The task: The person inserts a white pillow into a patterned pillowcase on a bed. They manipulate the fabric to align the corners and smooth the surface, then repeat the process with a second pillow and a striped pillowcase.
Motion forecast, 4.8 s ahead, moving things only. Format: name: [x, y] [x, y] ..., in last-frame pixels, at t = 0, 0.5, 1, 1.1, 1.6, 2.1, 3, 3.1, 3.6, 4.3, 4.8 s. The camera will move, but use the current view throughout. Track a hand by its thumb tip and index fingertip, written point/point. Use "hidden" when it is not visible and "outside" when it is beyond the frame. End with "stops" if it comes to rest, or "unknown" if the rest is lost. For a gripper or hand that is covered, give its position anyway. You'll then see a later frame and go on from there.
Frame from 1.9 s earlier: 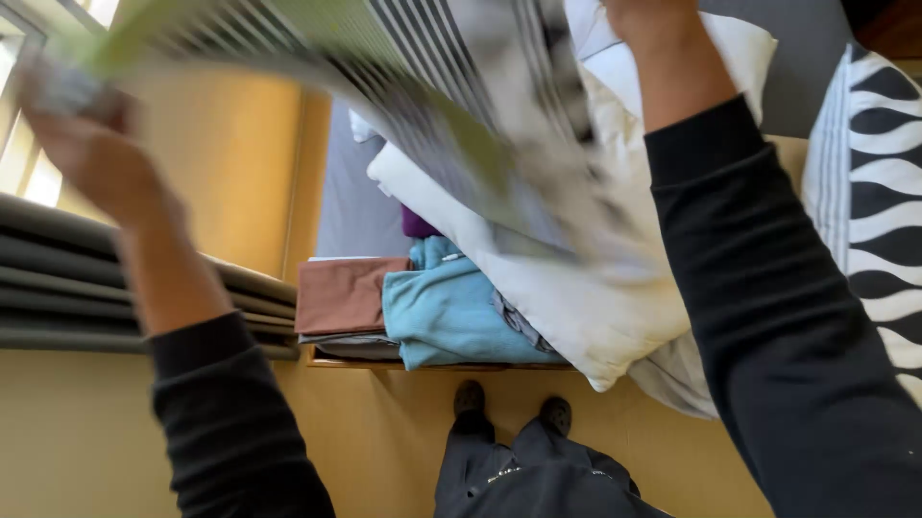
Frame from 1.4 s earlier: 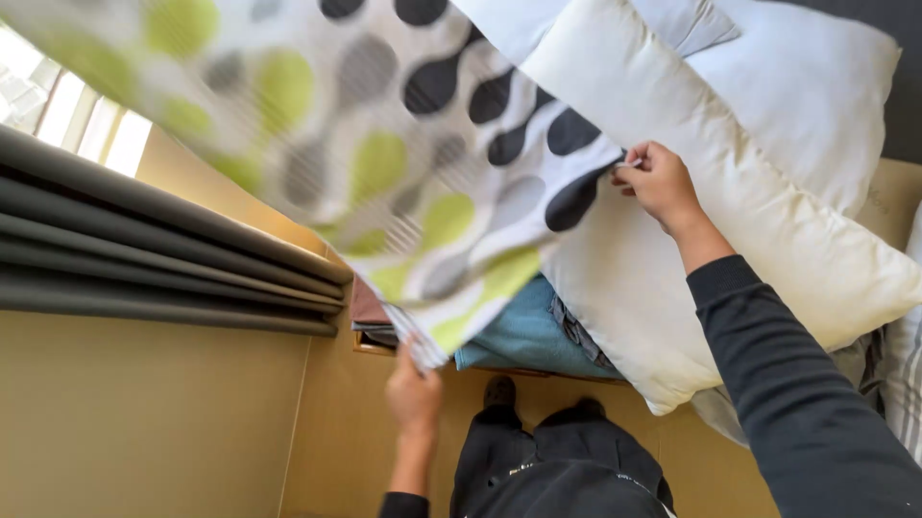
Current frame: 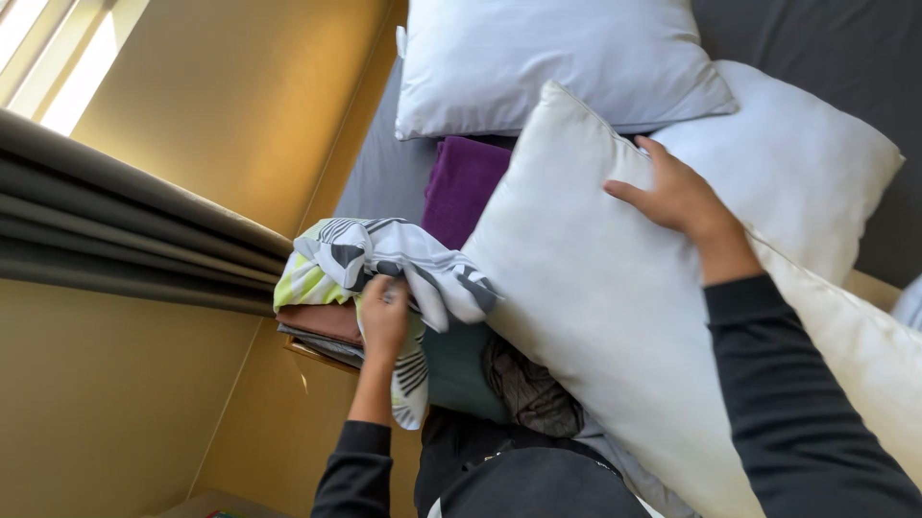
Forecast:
black, grey and lime patterned pillowcase: [382, 281] [376, 256] [383, 272] [383, 272] [383, 272] [382, 279] [392, 278] [387, 276] [376, 274] stops
off-white pillow: [634, 309] [613, 230] [624, 228] [636, 237] [655, 315] [658, 324] [679, 303] [680, 300] [676, 302] [662, 273] [639, 254]
left hand: [400, 284]/[393, 280] [480, 251]/[451, 248] [493, 268]/[493, 280] [497, 264]/[498, 272] [508, 313]/[507, 321] [495, 308]/[499, 321] [505, 288]/[505, 309] [504, 279]/[503, 300] [514, 248]/[499, 275] [482, 284]/[460, 282] [456, 277]/[455, 285]
right hand: [604, 190]/[645, 137] [586, 112]/[613, 105] [573, 136]/[603, 118] [532, 208]/[558, 175] [500, 327]/[504, 267] [487, 352]/[504, 257] [511, 271]/[509, 237] [512, 265]/[513, 257] [499, 280]/[508, 271] [530, 238]/[558, 225] [647, 135]/[668, 150]

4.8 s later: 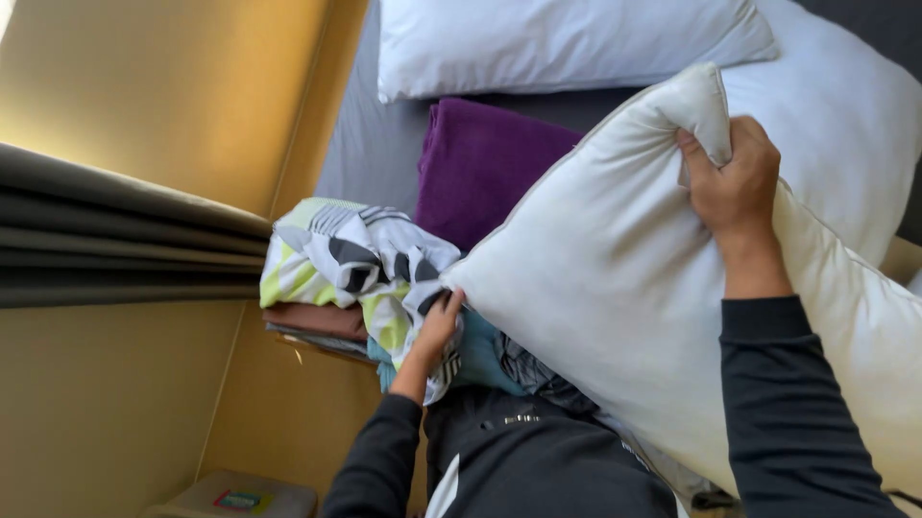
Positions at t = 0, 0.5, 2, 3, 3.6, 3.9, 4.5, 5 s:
off-white pillow: [677, 288] [696, 363] [691, 347] [709, 338] [695, 340] [706, 342] [736, 359] [767, 422]
left hand: [457, 286]/[456, 288] [487, 285]/[486, 293] [495, 317]/[479, 313] [509, 291]/[518, 303] [519, 282]/[512, 308] [508, 297]/[513, 265] [544, 315]/[556, 301] [563, 370]/[574, 352]
right hand: [683, 132]/[707, 148] [544, 268]/[545, 250] [490, 293]/[513, 259] [510, 322]/[537, 274] [511, 304]/[532, 293] [521, 301]/[535, 294] [558, 324]/[568, 307] [581, 346]/[593, 351]

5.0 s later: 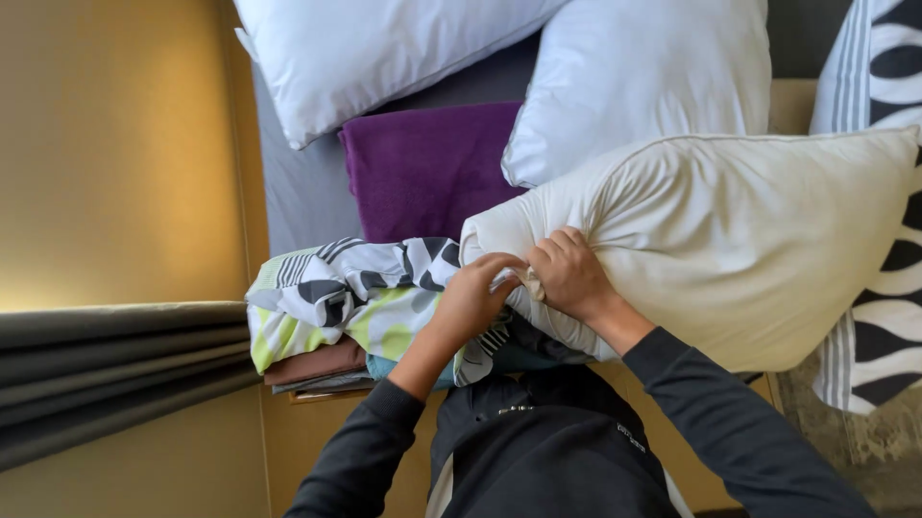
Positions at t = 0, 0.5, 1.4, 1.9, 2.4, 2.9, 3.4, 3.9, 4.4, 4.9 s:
black, grey and lime patterned pillowcase: [360, 302] [365, 297] [419, 279] [446, 276] [436, 297] [510, 252] [494, 249] [443, 237] [547, 158] [579, 128]
off-white pillow: [699, 248] [663, 288] [749, 266] [797, 287] [792, 272] [795, 269] [765, 265] [756, 267] [730, 288] [685, 297]
left hand: [518, 284]/[521, 265] [360, 331]/[352, 319] [607, 283]/[600, 279] [587, 337]/[559, 308] [657, 288]/[616, 263] [671, 380]/[674, 357] [705, 308]/[685, 286] [607, 141]/[606, 144] [633, 304]/[593, 260] [605, 342]/[579, 334]
right hand: [530, 259]/[541, 259] [542, 283]/[585, 268] [563, 307]/[553, 283] [570, 281]/[573, 239] [564, 262]/[574, 246] [548, 263]/[558, 236] [596, 286]/[606, 258] [653, 292]/[664, 265] [635, 319]/[650, 291] [651, 328]/[667, 299]

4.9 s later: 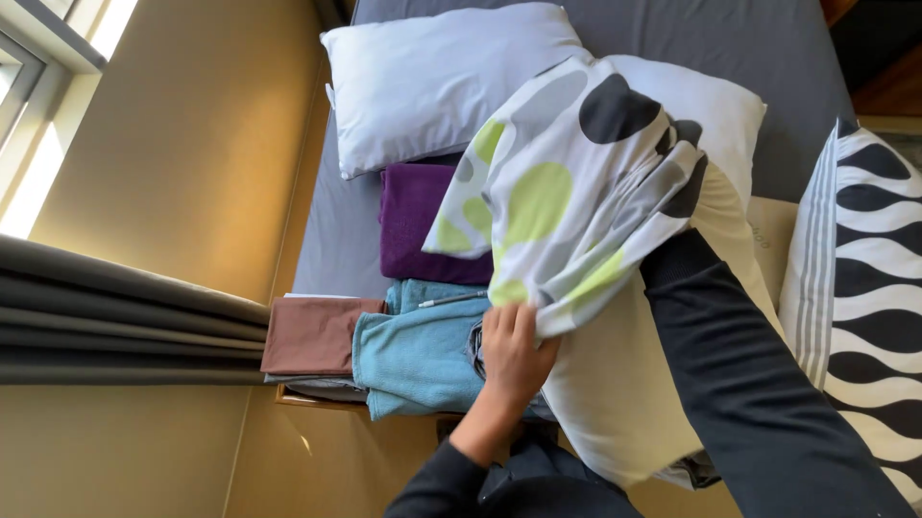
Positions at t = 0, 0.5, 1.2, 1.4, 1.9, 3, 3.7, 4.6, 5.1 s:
black, grey and lime patterned pillowcase: [576, 194] [599, 216] [547, 204] [532, 205] [537, 179] [553, 150] [543, 192] [549, 175] [521, 217]
off-white pillow: [641, 331] [639, 334] [622, 336] [636, 322] [632, 288] [646, 234] [611, 307] [621, 279] [619, 323]
left hand: [561, 334]/[539, 314] [679, 422]/[732, 370] [487, 333]/[477, 317] [575, 315]/[564, 305] [591, 225]/[579, 227] [604, 148]/[577, 146] [544, 270]/[529, 255] [490, 247]/[487, 241] [618, 353]/[592, 355]
right hand: [610, 354]/[627, 332] [612, 310]/[629, 290] [621, 305]/[639, 286] [634, 288]/[649, 268] [662, 281]/[674, 262] [622, 163]/[635, 143] [691, 249]/[686, 216] [574, 309]/[586, 268] [517, 287]/[529, 250]

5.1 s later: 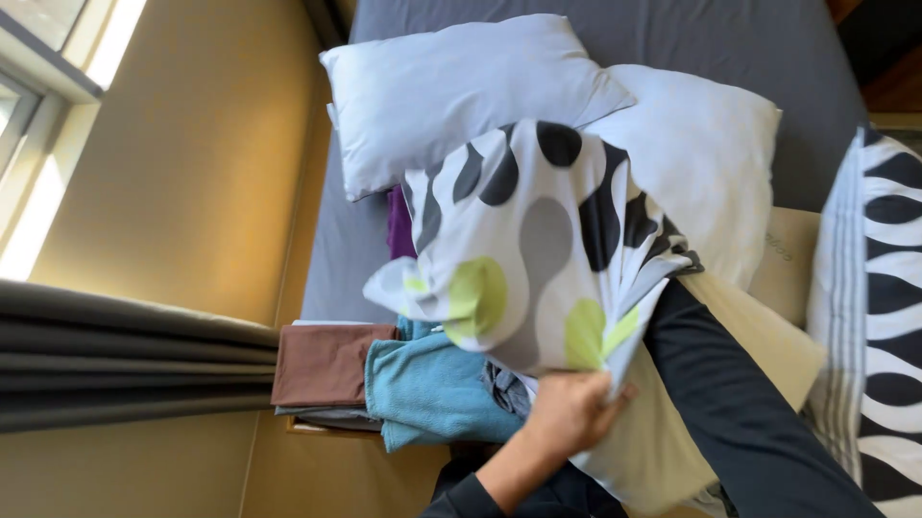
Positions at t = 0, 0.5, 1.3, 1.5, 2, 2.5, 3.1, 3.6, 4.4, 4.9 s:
black, grey and lime patterned pillowcase: [533, 248] [483, 273] [427, 233] [426, 245] [430, 249] [457, 249] [466, 285] [488, 277] [501, 236] [532, 204]
off-white pillow: [634, 360] [614, 352] [534, 365] [519, 375] [517, 367] [507, 377] [511, 424] [504, 432] [520, 401] [550, 374]
left hand: [634, 395]/[607, 396] [509, 353]/[506, 343] [509, 364]/[521, 340] [429, 365]/[433, 340] [427, 361]/[417, 347] [404, 350]/[396, 347] [499, 212]/[467, 229] [516, 154]/[500, 156] [618, 206]/[575, 206] [653, 150]/[636, 165]
right hand: [528, 318]/[541, 280] [492, 337]/[498, 309] [494, 324]/[507, 301] [503, 336]/[516, 314] [571, 267]/[574, 254] [584, 336]/[583, 318] [560, 415]/[540, 401] [518, 440]/[514, 430] [556, 389]/[548, 378] [581, 369]/[590, 369]

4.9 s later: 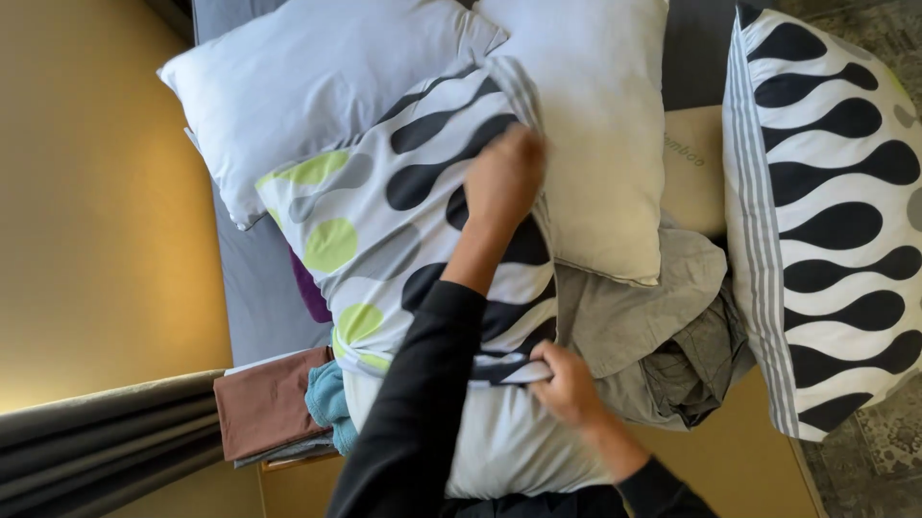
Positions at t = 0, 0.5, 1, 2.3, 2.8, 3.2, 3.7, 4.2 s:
black, grey and lime patterned pillowcase: [411, 223] [423, 238] [418, 240] [350, 238] [379, 241] [337, 240] [364, 225] [376, 223]
off-white pillow: [483, 403] [464, 392] [468, 395] [413, 419] [409, 412] [373, 418] [391, 399] [424, 371]
left hand: [515, 126]/[505, 147] [340, 310]/[359, 321] [346, 355]/[351, 333] [384, 343]/[384, 320] [298, 360]/[322, 375] [176, 172]/[206, 169] [280, 297]/[264, 279] [323, 332]/[314, 325]
right hand: [524, 372]/[534, 368] [519, 269]/[539, 253] [555, 235]/[567, 233] [255, 305]/[295, 277] [335, 283]/[374, 287] [300, 329]/[308, 325] [377, 395]/[373, 382] [422, 313]/[428, 299]

